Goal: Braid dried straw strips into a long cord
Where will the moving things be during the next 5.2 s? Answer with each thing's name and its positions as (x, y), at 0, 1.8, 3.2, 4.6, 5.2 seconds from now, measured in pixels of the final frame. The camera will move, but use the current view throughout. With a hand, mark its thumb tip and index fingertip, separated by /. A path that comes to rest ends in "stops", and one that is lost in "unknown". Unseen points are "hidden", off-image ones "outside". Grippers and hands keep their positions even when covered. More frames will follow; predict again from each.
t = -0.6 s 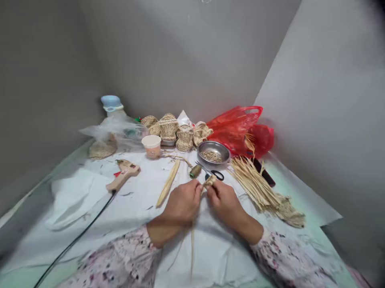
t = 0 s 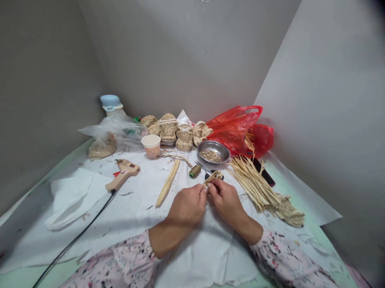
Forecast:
braided straw cord: (209, 180) (212, 176) (207, 179) (197, 175) (207, 176)
left hand: (204, 189)/(205, 199) (211, 194)/(208, 198) (202, 185)/(200, 196) (200, 180)/(196, 191) (208, 183)/(204, 196)
right hand: (210, 185)/(208, 190) (212, 181)/(210, 188) (209, 186)/(203, 189) (201, 201)/(196, 196) (208, 174)/(210, 184)

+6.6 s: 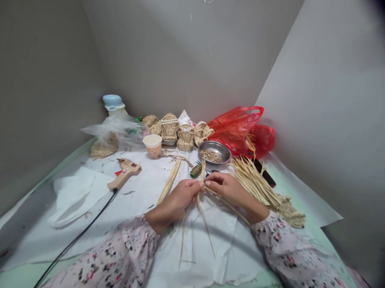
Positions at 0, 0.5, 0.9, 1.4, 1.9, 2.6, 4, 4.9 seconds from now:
braided straw cord: (203, 175) (203, 173) (200, 172) (195, 171) (196, 172) (200, 172) stops
dried straw strip: hidden hidden (236, 163) (210, 202) (203, 205) (205, 214) (208, 204) (208, 218)
left hand: (205, 182)/(204, 193) (205, 182)/(204, 192) (203, 180)/(204, 189) (200, 176)/(195, 185) (199, 176)/(198, 185) (206, 180)/(202, 189) (203, 178)/(202, 189) (205, 182)/(207, 189)
right hand: (209, 183)/(207, 184) (244, 182)/(242, 182) (228, 170)/(224, 167) (210, 200)/(202, 195) (205, 208)/(194, 201) (206, 185)/(205, 184) (209, 184)/(203, 179) (209, 181)/(201, 178)

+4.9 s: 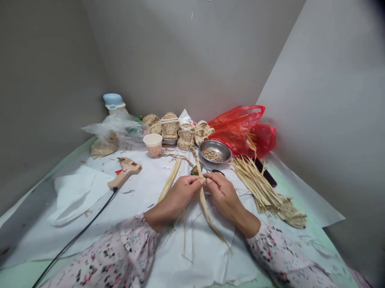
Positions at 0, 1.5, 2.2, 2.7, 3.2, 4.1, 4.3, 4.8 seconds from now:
braided straw cord: (200, 172) (201, 173) (203, 176) (206, 176) (208, 173) (212, 172) (208, 173) (204, 174)
dried straw strip: (208, 218) (198, 225) (196, 225) (195, 229) hidden hidden hidden hidden
left hand: (205, 181)/(207, 188) (204, 185)/(207, 191) (202, 186)/(203, 195) (201, 181)/(198, 189) (207, 195)/(205, 201) (205, 183)/(206, 189) (202, 177)/(206, 181) (208, 184)/(204, 196)
right hand: (209, 181)/(201, 177) (209, 184)/(202, 189) (207, 185)/(202, 190) (209, 182)/(206, 187) (209, 180)/(207, 185) (211, 177)/(213, 182) (208, 179)/(208, 185) (205, 185)/(205, 191)

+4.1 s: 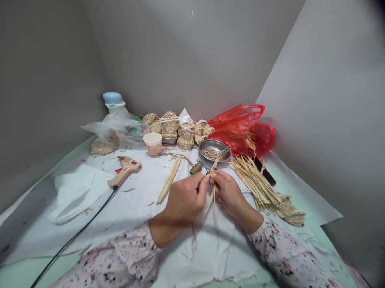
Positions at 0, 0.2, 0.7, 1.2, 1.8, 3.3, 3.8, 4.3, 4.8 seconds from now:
braided straw cord: (212, 170) (208, 171) (204, 173) (204, 173) (195, 173) stops
dried straw strip: hidden hidden hidden hidden hidden (231, 154) (207, 216) (195, 220) (200, 220)
left hand: (206, 181)/(206, 188) (202, 175)/(206, 179) (208, 182)/(204, 195) (205, 182)/(201, 192) (201, 180)/(194, 190) (202, 177)/(203, 186) (202, 180)/(200, 189) (201, 176)/(201, 186) (200, 176)/(198, 187)
right hand: (211, 175)/(213, 180) (208, 177)/(208, 183) (205, 184)/(205, 190) (208, 182)/(202, 185) (203, 192)/(201, 194) (233, 167)/(232, 170) (210, 194)/(206, 191) (201, 189)/(203, 184) (202, 187)/(200, 179)

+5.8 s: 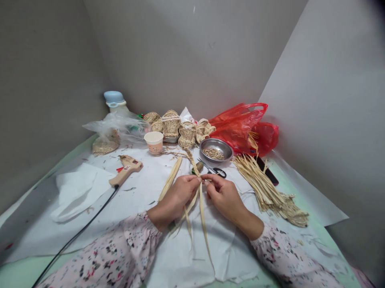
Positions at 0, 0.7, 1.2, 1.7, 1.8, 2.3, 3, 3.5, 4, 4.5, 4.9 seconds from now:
braided straw cord: (197, 172) (203, 173) (204, 174) (205, 176) (206, 176) (209, 174) (211, 171) (211, 170) (207, 173) stops
dried straw strip: (203, 222) (195, 225) (189, 227) (188, 231) (185, 232) hidden hidden hidden hidden hidden hidden
left hand: (203, 180)/(199, 188) (209, 185)/(209, 192) (204, 187)/(203, 195) (204, 185)/(201, 192) (203, 184)/(200, 191) (206, 186)/(205, 196) (207, 197)/(206, 197) (205, 178)/(208, 173) (209, 183)/(204, 195) (211, 182)/(202, 193) (204, 182)/(202, 192)
right hand: (208, 184)/(201, 180) (209, 183)/(205, 190) (208, 185)/(206, 192) (210, 183)/(206, 187) (210, 183)/(206, 187) (211, 181)/(208, 185) (209, 179)/(208, 184) (208, 179)/(211, 184) (206, 183)/(207, 189) stops

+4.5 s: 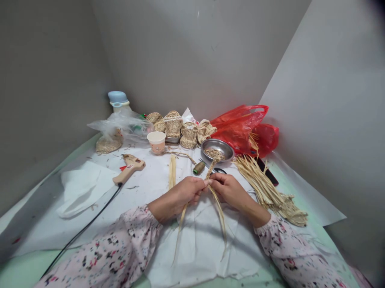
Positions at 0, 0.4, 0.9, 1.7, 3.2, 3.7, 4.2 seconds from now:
braided straw cord: (209, 173) (206, 172) (199, 170) (214, 172) (203, 171) (202, 170) (200, 170)
left hand: (213, 181)/(204, 191) (206, 181)/(204, 191) (205, 177)/(198, 186) (216, 182)/(213, 195) (209, 178)/(209, 188) (209, 179)/(209, 189) (206, 175)/(207, 185)
right hand: (210, 182)/(208, 187) (211, 180)/(211, 187) (207, 194)/(204, 197) (212, 176)/(213, 184) (246, 176)/(246, 175) (243, 164)/(244, 165) (225, 188)/(219, 184)

